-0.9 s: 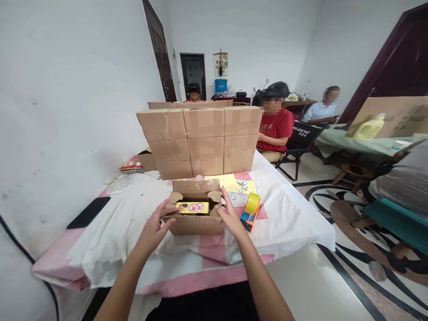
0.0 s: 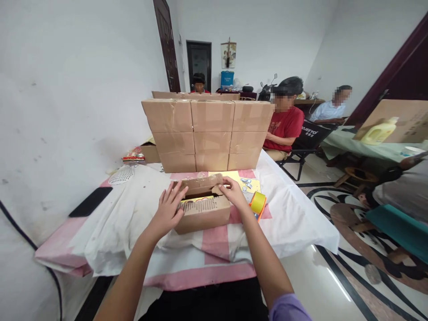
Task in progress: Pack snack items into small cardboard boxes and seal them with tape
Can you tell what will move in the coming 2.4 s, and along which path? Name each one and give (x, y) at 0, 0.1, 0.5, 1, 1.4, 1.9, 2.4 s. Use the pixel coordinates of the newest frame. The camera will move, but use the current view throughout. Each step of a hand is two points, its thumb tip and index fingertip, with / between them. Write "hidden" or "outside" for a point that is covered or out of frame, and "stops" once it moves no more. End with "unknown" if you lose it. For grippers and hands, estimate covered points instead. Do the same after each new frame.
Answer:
tape dispenser with yellow tape roll: (257, 206) (257, 206) (257, 206) (253, 211) (251, 213) (251, 215) (251, 219)
left hand: (179, 206)/(188, 189) (179, 206)/(187, 188) (181, 207)/(190, 197) (205, 214)/(208, 199) (203, 208)/(206, 200) (219, 223)/(222, 219) (247, 226)/(250, 230)
right hand: (219, 186)/(218, 181) (218, 184)/(218, 185) (233, 189)/(225, 187) (254, 201)/(261, 197) (252, 204)/(249, 203) (252, 205)/(248, 206) (263, 208)/(252, 214)

